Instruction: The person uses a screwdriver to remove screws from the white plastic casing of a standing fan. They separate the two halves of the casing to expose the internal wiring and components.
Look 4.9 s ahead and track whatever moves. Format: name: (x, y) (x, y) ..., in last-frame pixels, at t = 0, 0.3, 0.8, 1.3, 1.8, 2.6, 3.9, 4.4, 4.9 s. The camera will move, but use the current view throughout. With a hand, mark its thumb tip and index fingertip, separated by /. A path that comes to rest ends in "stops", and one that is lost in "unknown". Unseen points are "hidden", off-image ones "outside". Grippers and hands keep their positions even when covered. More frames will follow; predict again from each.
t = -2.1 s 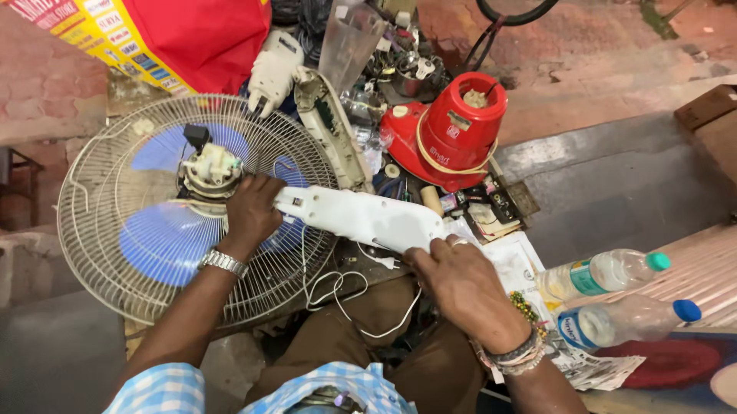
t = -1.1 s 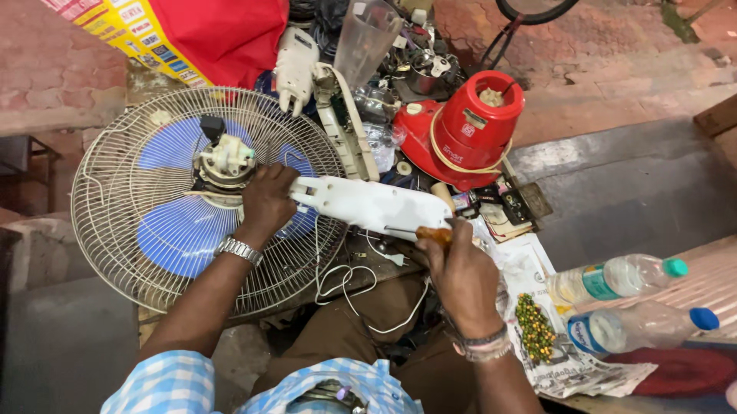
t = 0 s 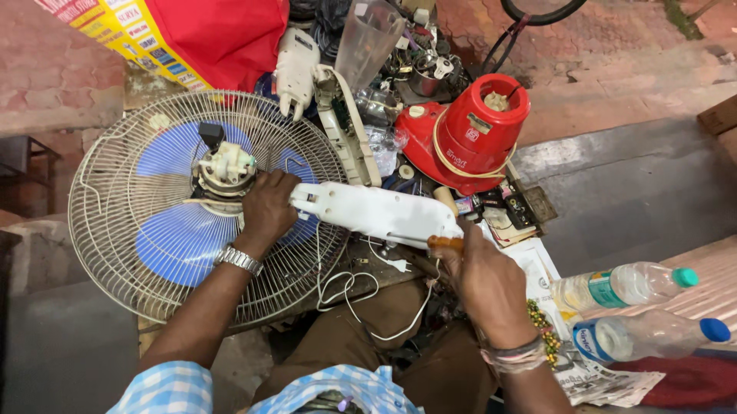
white plastic fan stand casing: (378, 214) (380, 211) (374, 209) (350, 194) (327, 188) (343, 207) (394, 198) (413, 189) (417, 195)
orange-handled screwdriver: (436, 243) (431, 242) (433, 243) (420, 226) (407, 228) (418, 235) (442, 229) (458, 224) (458, 224)
dirty grey cloth rag: hidden hidden hidden hidden hidden hidden hidden (301, 198) (349, 171)
left hand: (288, 198)/(297, 185) (291, 194)/(299, 183) (290, 194)/(297, 183) (279, 190)/(285, 178) (268, 183)/(271, 175) (277, 194)/(281, 184) (300, 193)/(312, 173) (295, 192)/(301, 161) (375, 214)/(383, 175)
right hand: (442, 251)/(462, 235) (452, 272)/(436, 246) (438, 256)/(439, 225) (432, 223)/(452, 202) (429, 232)/(441, 230) (438, 241)/(452, 240) (452, 244)/(447, 222) (459, 244)/(461, 217) (462, 235)/(474, 201)

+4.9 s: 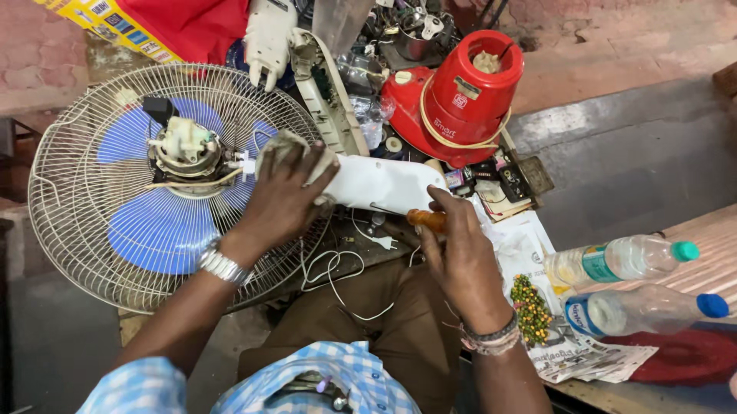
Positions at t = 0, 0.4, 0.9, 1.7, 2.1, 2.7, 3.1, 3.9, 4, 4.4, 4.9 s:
white plastic fan stand casing: (363, 184) (370, 171) (378, 176) (376, 182) (373, 184) (377, 184) (382, 185) (383, 186) (383, 185) (383, 185) (376, 180)
orange-handled screwdriver: (417, 217) (474, 199) (509, 187) (497, 192) (493, 190) (530, 231) (525, 228) (514, 208) (514, 208) (506, 206) (497, 188)
dirty grey cloth rag: (293, 155) (316, 180) (323, 169) (324, 173) (321, 173) (307, 184) (311, 184) (315, 185) stops
left hand: (329, 205)/(334, 159) (320, 194)/(334, 140) (316, 204)/(338, 154) (315, 213)/(338, 160) (311, 210)/(335, 161) (298, 206)/(320, 169) (299, 206)/(322, 168) (306, 207)/(329, 162) (305, 207)/(328, 161) (306, 206)/(329, 161) (312, 205)/(332, 156)
right hand: (423, 231)/(435, 190) (478, 205)/(520, 178) (512, 188)/(544, 168) (503, 192)/(528, 190) (495, 197)/(512, 177) (540, 246)/(558, 236) (526, 250)/(539, 232) (516, 219)/(531, 198) (518, 219)/(533, 202) (505, 218)/(521, 201) (503, 190)/(523, 174)

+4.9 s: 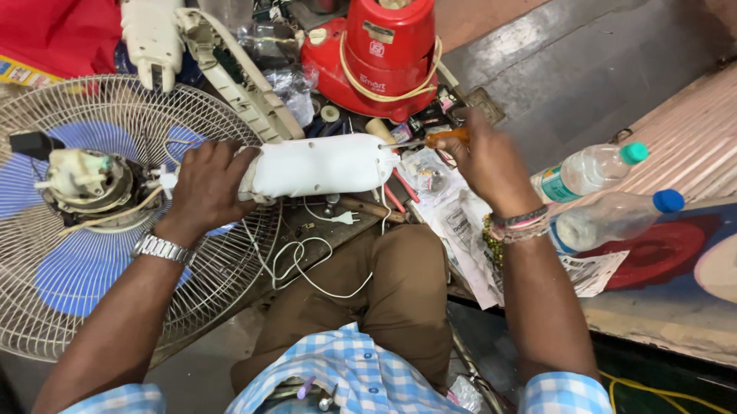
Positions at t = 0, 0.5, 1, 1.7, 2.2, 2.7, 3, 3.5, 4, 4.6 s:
white plastic fan stand casing: (299, 167) (297, 166) (291, 168) (292, 160) (291, 156) (298, 147) (298, 146) (301, 149) stops
orange-handled screwdriver: (435, 139) (419, 124) (418, 128) (424, 122) (425, 120) (430, 107) (415, 101) (421, 105) (424, 110) (418, 108)
dirty grey cloth rag: (250, 182) (247, 179) (244, 180) (246, 170) (247, 164) (253, 156) (252, 157) (255, 158) (256, 160) (248, 161)
left hand: (251, 208)/(254, 150) (251, 209)/(252, 147) (246, 209)/(248, 147) (249, 195)/(250, 138) (248, 193)/(250, 134) (254, 185)/(255, 128) (251, 184)/(258, 124) (254, 190)/(260, 125) (258, 188)/(261, 125) (253, 193)/(253, 127)
right hand: (441, 139)/(459, 116) (417, 110)/(439, 105) (430, 124)/(438, 111) (440, 112)/(446, 106) (478, 93)/(463, 102) (487, 85)/(468, 86) (456, 77)/(449, 90) (456, 85)/(441, 89) (464, 84)/(445, 81) (431, 95)/(441, 89)

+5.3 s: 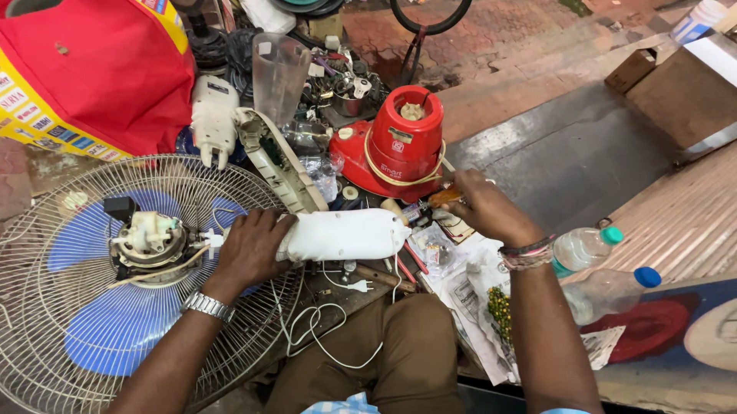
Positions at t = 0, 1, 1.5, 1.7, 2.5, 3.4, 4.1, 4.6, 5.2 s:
orange-handled screwdriver: (440, 199) (442, 200) (440, 197) (445, 199) (446, 203) (442, 199) (454, 217) (444, 218) (443, 217)
right hand: (441, 204)/(441, 180) (454, 186)/(465, 187) (448, 195)/(441, 181) (448, 188)/(463, 169) (455, 192)/(468, 191) (453, 202)/(452, 178) (456, 214)/(471, 183) (444, 217)/(458, 194) (435, 219)/(463, 207)

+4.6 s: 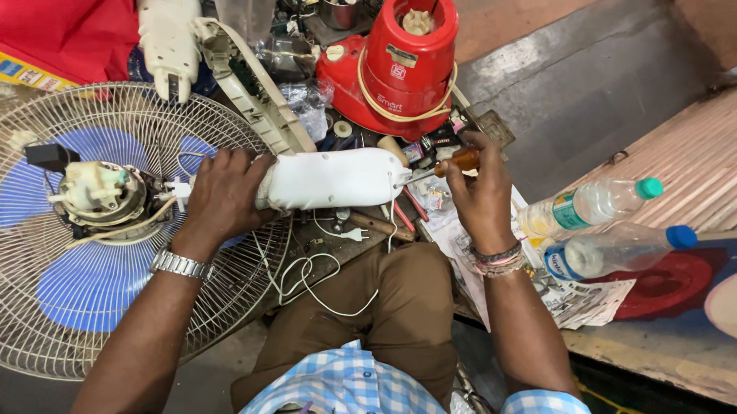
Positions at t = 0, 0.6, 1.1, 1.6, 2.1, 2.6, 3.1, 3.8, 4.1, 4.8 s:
right hand: (448, 165)/(468, 137) (437, 167)/(473, 153) (455, 159)/(465, 137) (448, 178)/(457, 153) (449, 180)/(448, 160) (471, 167)/(473, 154) (461, 178)/(460, 161) (452, 173)/(461, 158) (466, 167)/(466, 153) (452, 169)/(458, 162)

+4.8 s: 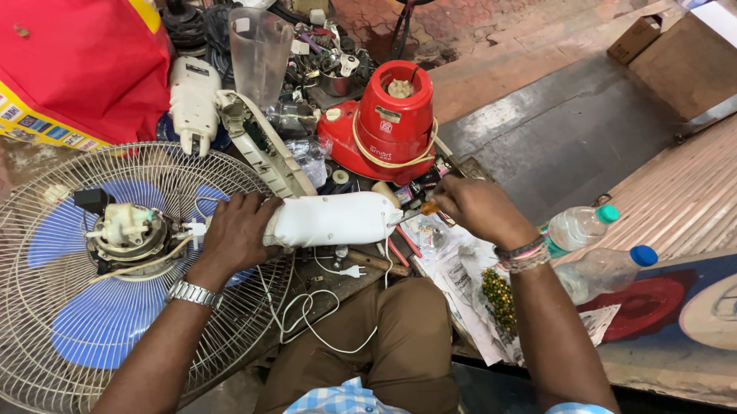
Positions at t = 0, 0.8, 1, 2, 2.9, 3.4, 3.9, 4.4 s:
right hand: (433, 200)/(439, 195) (439, 203)/(447, 197) (439, 195)/(447, 192) (440, 190)/(450, 184) (444, 188)/(460, 187) (436, 199)/(451, 184) (436, 204)/(438, 172) (440, 207)/(443, 176)

